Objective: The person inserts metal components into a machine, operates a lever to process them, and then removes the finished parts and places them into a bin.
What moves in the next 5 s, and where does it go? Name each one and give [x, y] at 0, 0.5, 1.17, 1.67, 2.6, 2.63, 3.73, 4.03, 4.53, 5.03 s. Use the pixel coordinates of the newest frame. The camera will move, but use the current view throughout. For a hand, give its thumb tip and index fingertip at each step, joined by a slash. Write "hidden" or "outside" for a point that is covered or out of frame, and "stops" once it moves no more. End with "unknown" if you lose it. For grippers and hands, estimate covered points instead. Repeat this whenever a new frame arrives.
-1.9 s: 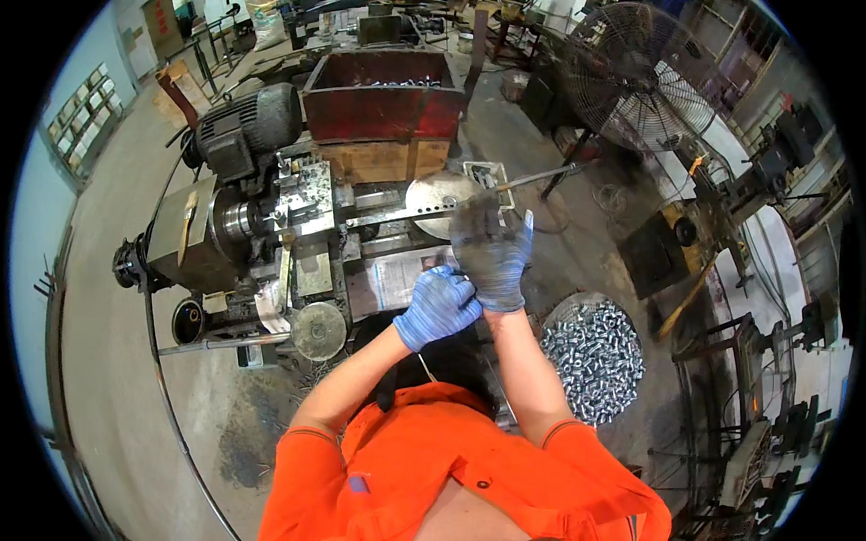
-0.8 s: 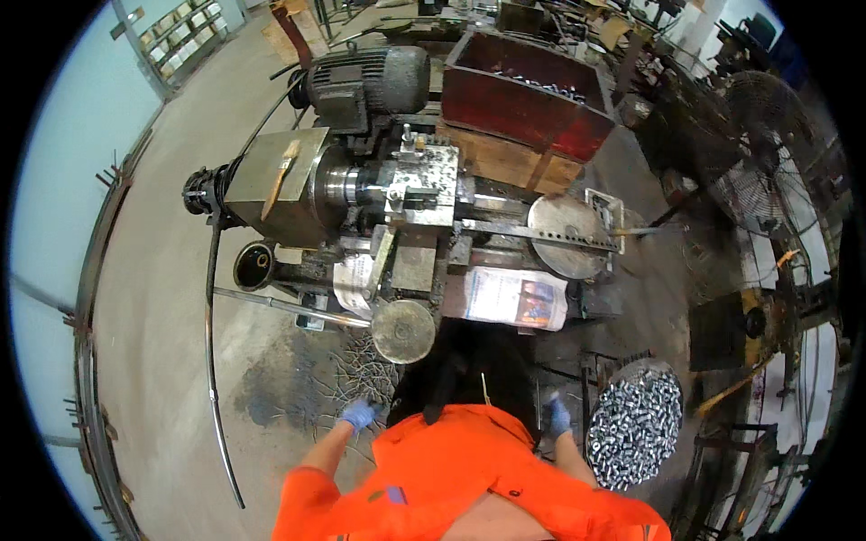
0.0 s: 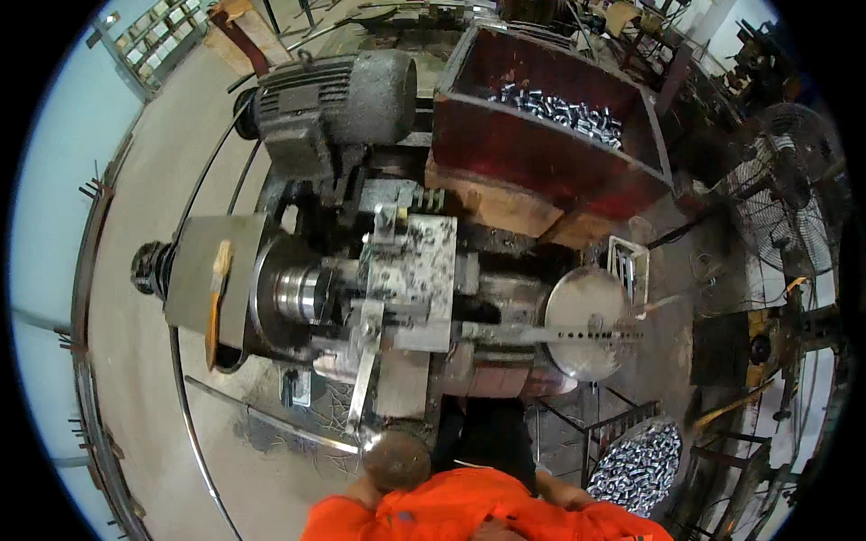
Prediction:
long steel clamping lever: [185, 413] [185, 413] [185, 413] [185, 413] [185, 413] [185, 413] [185, 413] [185, 413] [200, 447] [203, 446]
small shiny metal fitting: hidden hidden hidden hidden [670, 410] [672, 413] [412, 453] [375, 449] [350, 283] [344, 285]
left hand: [394, 446]/[398, 449] [392, 469]/[396, 471] [376, 427]/[379, 429] [350, 412]/[352, 413] [305, 445]/[305, 437] [291, 449]/[292, 436] [406, 451]/[411, 435] [343, 452]/[358, 436] [213, 453]/[215, 457] [234, 452]/[236, 454]
right hand: [528, 446]/[526, 452] [533, 450]/[530, 454] [522, 430]/[524, 433] [586, 443]/[588, 443] [658, 410]/[662, 407] [659, 411]/[663, 405] [417, 494]/[409, 462] [395, 486]/[396, 447] [349, 323]/[375, 288] [345, 319]/[370, 284]

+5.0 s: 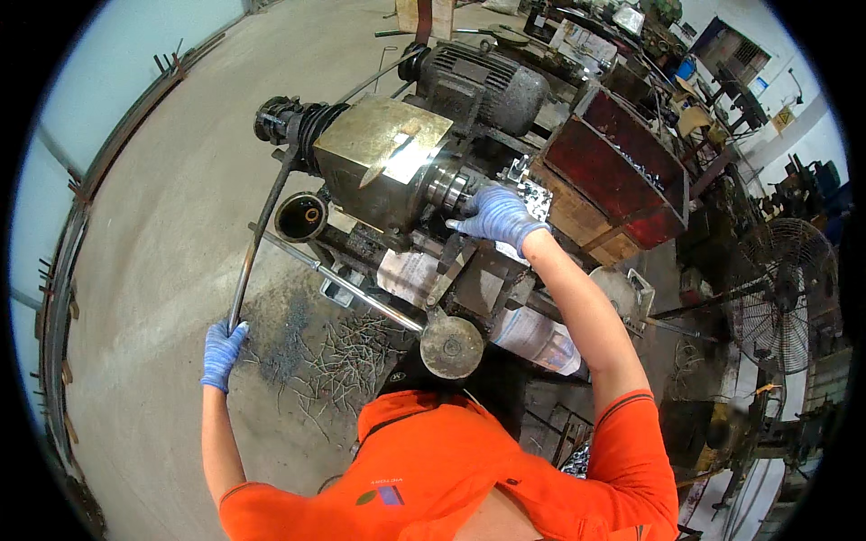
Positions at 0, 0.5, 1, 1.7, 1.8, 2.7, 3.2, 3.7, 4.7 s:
wooden-handled brush: [390, 153] [390, 153] [390, 153] [390, 153] [390, 153] [390, 153] [425, 180] [465, 213] [393, 144]
long steel clamping lever: [242, 287] [242, 277] [205, 249] [214, 267] stops
steel feed lever on large disc: [681, 328] [681, 328] [681, 328] [681, 328] [681, 328] [665, 346] [668, 377] stops
sliding steel tool carriage: [533, 200] [533, 200] [533, 200] [533, 200] [533, 200] [509, 216] [508, 218] [509, 217] [499, 217]
left hand: [244, 325]/[242, 330] [241, 322]/[235, 333] [179, 283]/[176, 276] [333, 292]/[325, 288] [339, 294]/[331, 291] [366, 180]/[347, 146] [414, 204]/[413, 187] [461, 227]/[459, 216] [383, 171]/[382, 151]
right hand: [454, 226]/[476, 214] [443, 221]/[468, 210] [438, 223]/[481, 216] [599, 281]/[608, 279] [629, 307]/[635, 308] [649, 348]/[666, 337] [645, 362]/[661, 358] [645, 360]/[662, 359] [644, 366]/[657, 366]

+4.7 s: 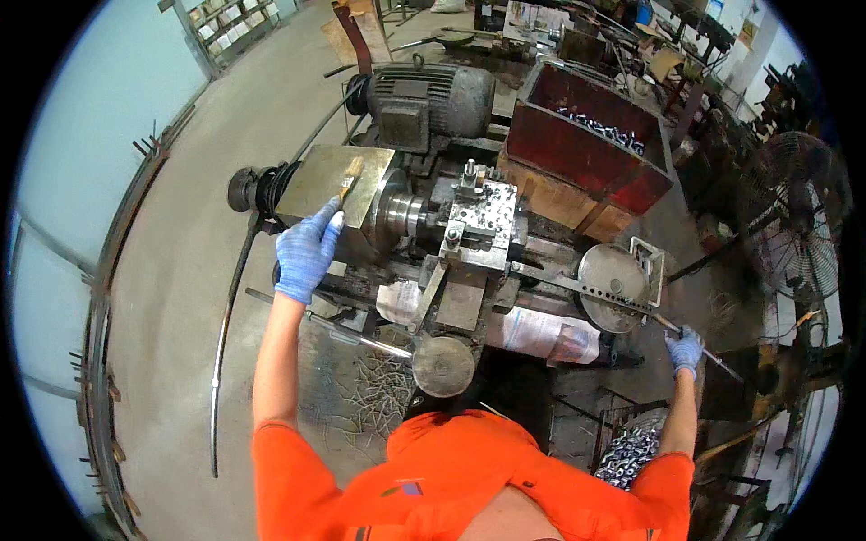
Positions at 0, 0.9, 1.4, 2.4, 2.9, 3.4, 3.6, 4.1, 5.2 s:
steel feed lever on large disc: [697, 346] [659, 385] [663, 388] [661, 395] [660, 393] [660, 393] [658, 394] [658, 394] [652, 397]
left hand: [338, 219]/[333, 200] [287, 296]/[291, 296] stops
right hand: [670, 335]/[684, 331] [673, 435]/[679, 435] [672, 448]/[679, 453] [670, 459]/[678, 465] [668, 462]/[675, 465] [667, 463]/[675, 463] [666, 464]/[675, 464] [667, 463]/[676, 464] [657, 471]/[665, 475]

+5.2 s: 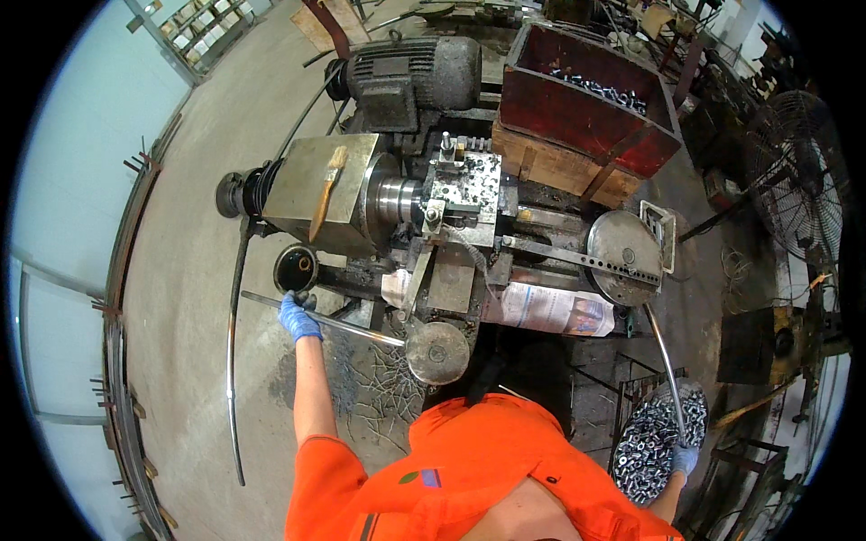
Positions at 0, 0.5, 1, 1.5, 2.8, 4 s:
steel feed lever on large disc: [668, 368] [667, 370] [666, 372] [665, 371] [663, 373] [708, 303]
right hand: [676, 446]/[685, 449] [673, 447]/[683, 450] [675, 449]/[682, 454] [673, 450]/[679, 456] [668, 454]/[676, 459] [706, 306]/[723, 298]

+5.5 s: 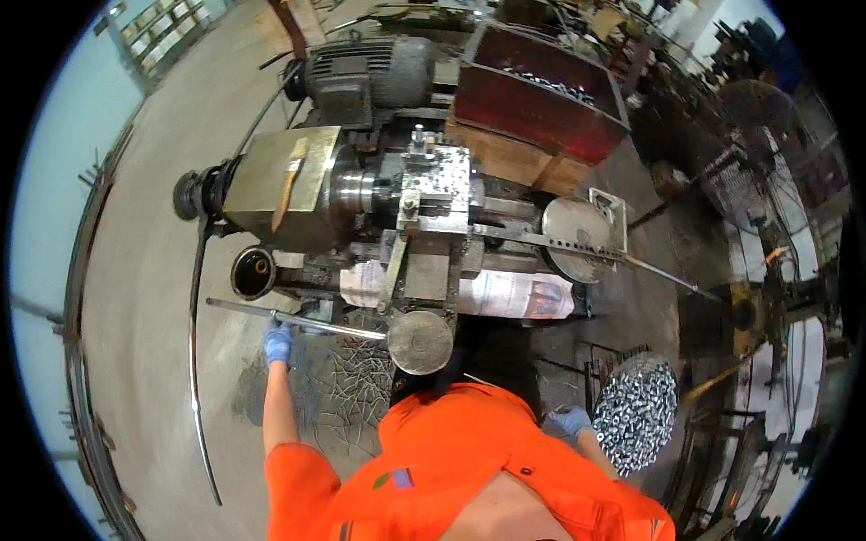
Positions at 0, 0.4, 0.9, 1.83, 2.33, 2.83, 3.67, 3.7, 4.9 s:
long steel clamping lever: [193, 349] [193, 349] [193, 349] [194, 358] [190, 340] [219, 328] [314, 347] stops
small shiny metal fitting: [382, 192] [382, 192] [382, 192] [382, 192] [384, 191] [387, 211] [393, 255] [403, 255] [472, 302]
left hand: [289, 319]/[285, 318] [308, 322]/[302, 317] [316, 320]/[309, 314] [173, 364]/[175, 369] [179, 367]/[196, 387] [222, 382]/[239, 398] [406, 267]/[401, 270] [419, 267]/[412, 274] [471, 286]/[497, 315]
right hand: [553, 413]/[567, 408] [554, 381]/[558, 384] [592, 355]/[595, 353] [644, 217]/[656, 223] [368, 224]/[387, 197] [355, 222]/[377, 201] [415, 314]/[430, 288] [423, 316]/[437, 289] [574, 276]/[585, 266]

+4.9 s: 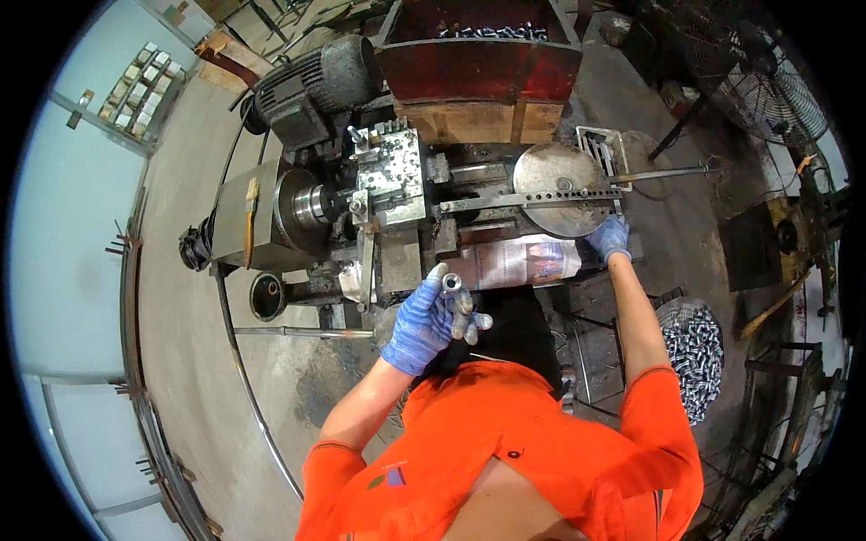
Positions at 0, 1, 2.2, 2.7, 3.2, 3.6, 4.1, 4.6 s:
small shiny metal fitting: [451, 283] [472, 299] [475, 303] [487, 297] [434, 33] hidden hidden hidden
steel plug gauge: hidden [497, 298] [498, 301] [514, 296] [588, 272] [607, 224] hidden hidden
left hand: [429, 271]/[456, 297] [457, 288]/[483, 308] [466, 296]/[481, 315] [478, 287]/[485, 303] [445, 34]/[437, 31] [412, 123]/[412, 104] [340, 228]/[341, 206] [312, 248]/[313, 229]
right hand: [580, 227]/[592, 213] [505, 360]/[490, 313] [497, 363]/[486, 310] [510, 345]/[502, 299] [583, 287]/[586, 271] [589, 240]/[606, 224] [610, 257]/[622, 252] [688, 321]/[690, 330]

